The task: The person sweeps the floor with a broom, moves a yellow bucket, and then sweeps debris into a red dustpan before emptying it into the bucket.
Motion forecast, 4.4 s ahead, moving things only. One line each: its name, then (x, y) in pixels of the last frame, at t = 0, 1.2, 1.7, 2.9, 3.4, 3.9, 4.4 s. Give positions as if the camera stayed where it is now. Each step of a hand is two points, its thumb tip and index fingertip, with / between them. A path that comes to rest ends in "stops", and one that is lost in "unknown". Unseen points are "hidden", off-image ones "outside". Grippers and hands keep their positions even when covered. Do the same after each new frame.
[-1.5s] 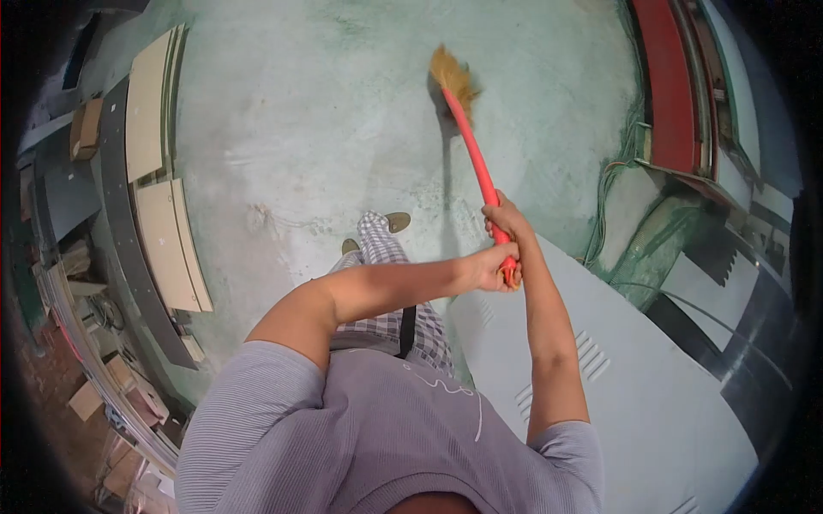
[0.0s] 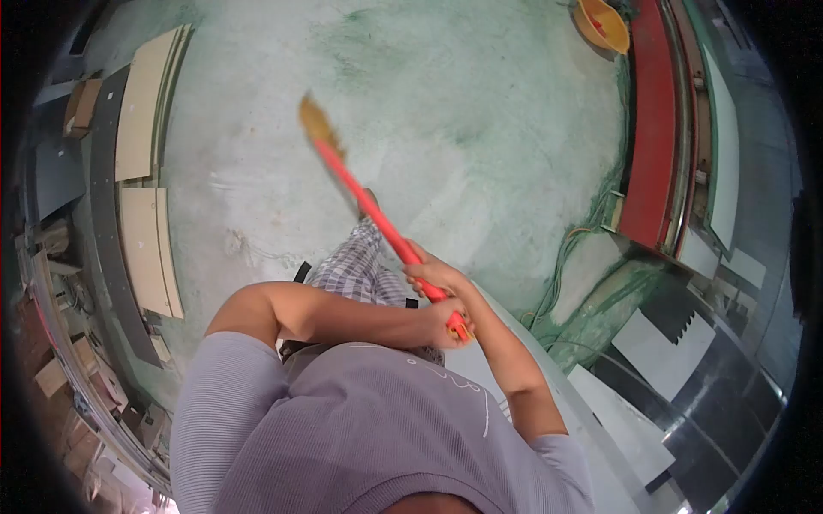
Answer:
red-handled straw broom: (366, 203) (326, 98) (370, 57) outside outside outside outside
left hand: (468, 308)/(467, 311) (445, 169)/(441, 171) (459, 100)/(456, 100) outside outside outside outside
right hand: (408, 271)/(402, 247) (375, 146)/(368, 134) (408, 88)/(407, 90) outside/(361, 0) outside outside outside

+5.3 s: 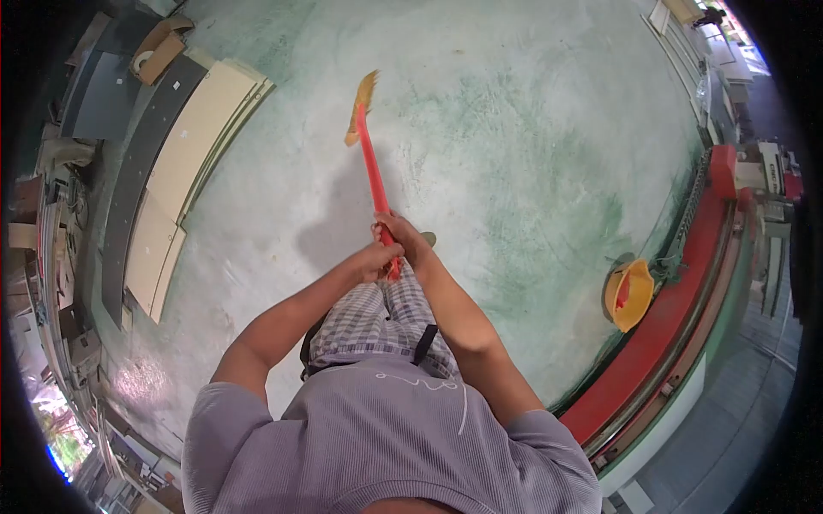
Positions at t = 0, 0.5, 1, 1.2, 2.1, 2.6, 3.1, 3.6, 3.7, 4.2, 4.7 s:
red-handled straw broom: (373, 171) (521, 199) (518, 186) (505, 181) (488, 78) (462, 61) (544, 71) outside outside (596, 83) (610, 75)
left hand: (404, 254)/(404, 255) (511, 262)/(505, 262) (526, 275)/(521, 281) (523, 258)/(519, 266) (513, 152)/(510, 154) (488, 108)/(486, 110) (533, 87)/(527, 85) (527, 42)/(525, 47) (530, 35)/(529, 38) (595, 98)/(591, 96) (620, 109)/(617, 113)
right hand: (380, 215)/(380, 215) (498, 231)/(497, 236) (512, 232)/(512, 236) (501, 227)/(499, 233) (482, 122)/(481, 120) (461, 90)/(459, 93) (522, 92)/(526, 97) (500, 23)/(498, 25) (497, 23)/(495, 25) (577, 97)/(576, 102) (603, 93)/(599, 100)

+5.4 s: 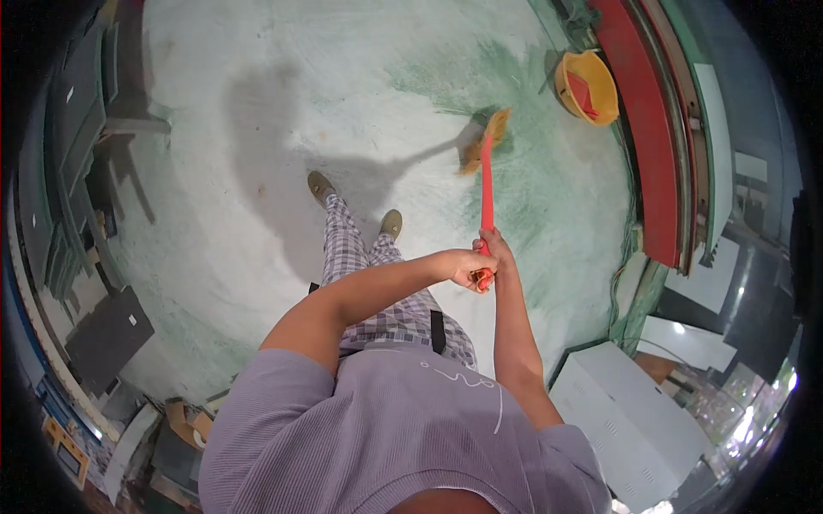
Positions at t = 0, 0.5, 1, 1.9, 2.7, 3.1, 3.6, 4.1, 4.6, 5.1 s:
red-handled straw broom: (487, 193) (458, 247) (515, 242) (289, 128) (380, 43) (316, 14) (480, 29) outside outside (579, 18)
left hand: (496, 273)/(490, 276) (502, 337)/(501, 339) (514, 324)/(510, 326) (345, 175)/(343, 183) (392, 126)/(381, 136) (383, 51)/(380, 52) (510, 76)/(506, 80) (537, 40)/(534, 44) outside (586, 31)/(581, 31)
right hand: (479, 231)/(483, 230) (474, 299)/(472, 291) (498, 280)/(502, 275) (318, 166)/(318, 164) (371, 97)/(383, 88) (330, 47)/(327, 52) (478, 64)/(474, 66) (503, 31)/(505, 34) outside (568, 28)/(567, 33)

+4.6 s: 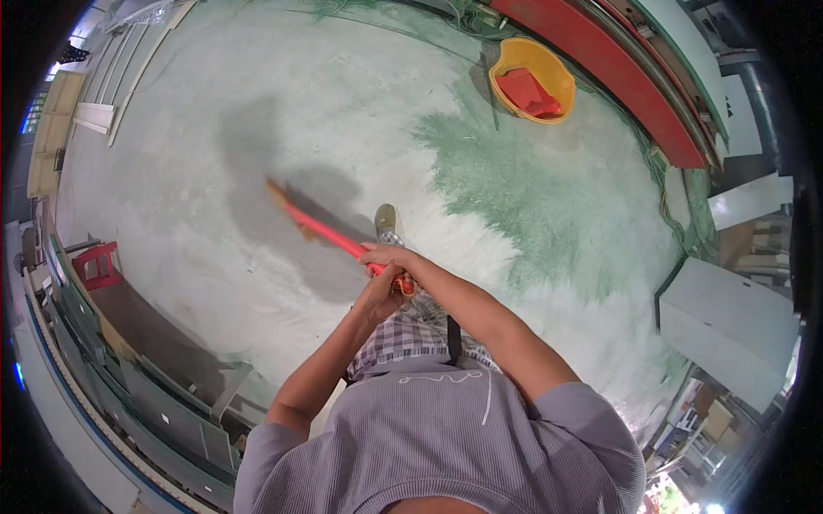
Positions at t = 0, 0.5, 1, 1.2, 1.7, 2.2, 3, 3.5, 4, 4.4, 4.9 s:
red-handled straw broom: (332, 235) (482, 141) (496, 160) (456, 175) (551, 234) (581, 256) (602, 279) (587, 359) (574, 337) (607, 327) (556, 421)
left hand: (403, 263)/(408, 269) (503, 206)/(499, 210) (511, 270)/(507, 277) (488, 275)/(488, 282) (558, 295)/(556, 296) (572, 348)/(569, 348) (597, 339)/(595, 338) (557, 400)/(555, 398) (564, 351)/(563, 349) (579, 355)/(576, 352) (549, 425)/(548, 421)
right hand: (360, 261)/(356, 249) (481, 178)/(484, 177) (490, 224)/(491, 214) (467, 232)/(460, 223) (546, 262)/(542, 262) (566, 306)/(569, 289) (582, 304)/(583, 296) (560, 371)/(558, 368) (549, 321)/(547, 322) (585, 325)/(583, 324) (540, 407)/(538, 407)

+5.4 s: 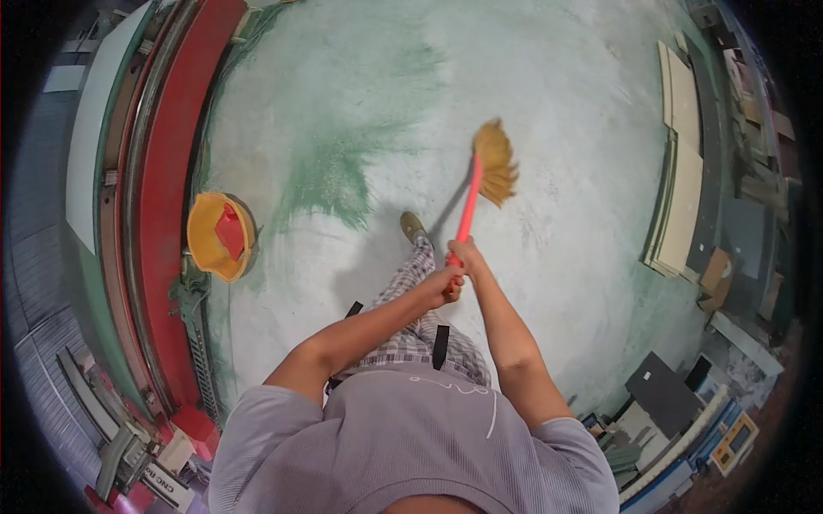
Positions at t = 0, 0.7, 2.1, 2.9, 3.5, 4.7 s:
red-handled straw broom: (469, 208) (345, 153) outside outside outside outside
left hand: (465, 273)/(461, 275) (443, 218)/(452, 227) (493, 24)/(497, 30) outside outside outside
right hand: (451, 243)/(453, 245) (395, 203)/(388, 192) (450, 34)/(439, 32) outside outside outside

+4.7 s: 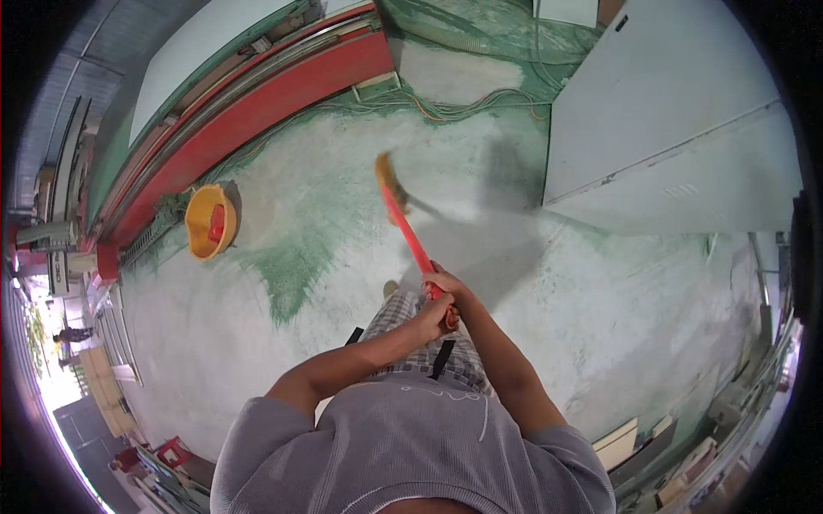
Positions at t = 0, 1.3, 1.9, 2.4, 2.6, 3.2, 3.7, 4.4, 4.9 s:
red-handled straw broom: (410, 236) (455, 139) (360, 131) (349, 122) (338, 132) (352, 149) (337, 176) (304, 151) (283, 145)
left hand: (456, 298)/(453, 304) (453, 158)/(446, 163) (383, 151)/(387, 156) (362, 129)/(365, 136) (353, 142)/(355, 147) (417, 143)/(432, 150) (365, 170)/(371, 177) (320, 153)/(328, 161) (308, 120)/(316, 122)
right hand: (425, 277)/(423, 266) (449, 163)/(450, 168) (386, 165)/(390, 153) (371, 146)/(374, 138) (360, 157)/(362, 149) (388, 157)/(386, 153) (359, 183)/(365, 183) (329, 159)/(333, 157) (302, 144)/(305, 143)

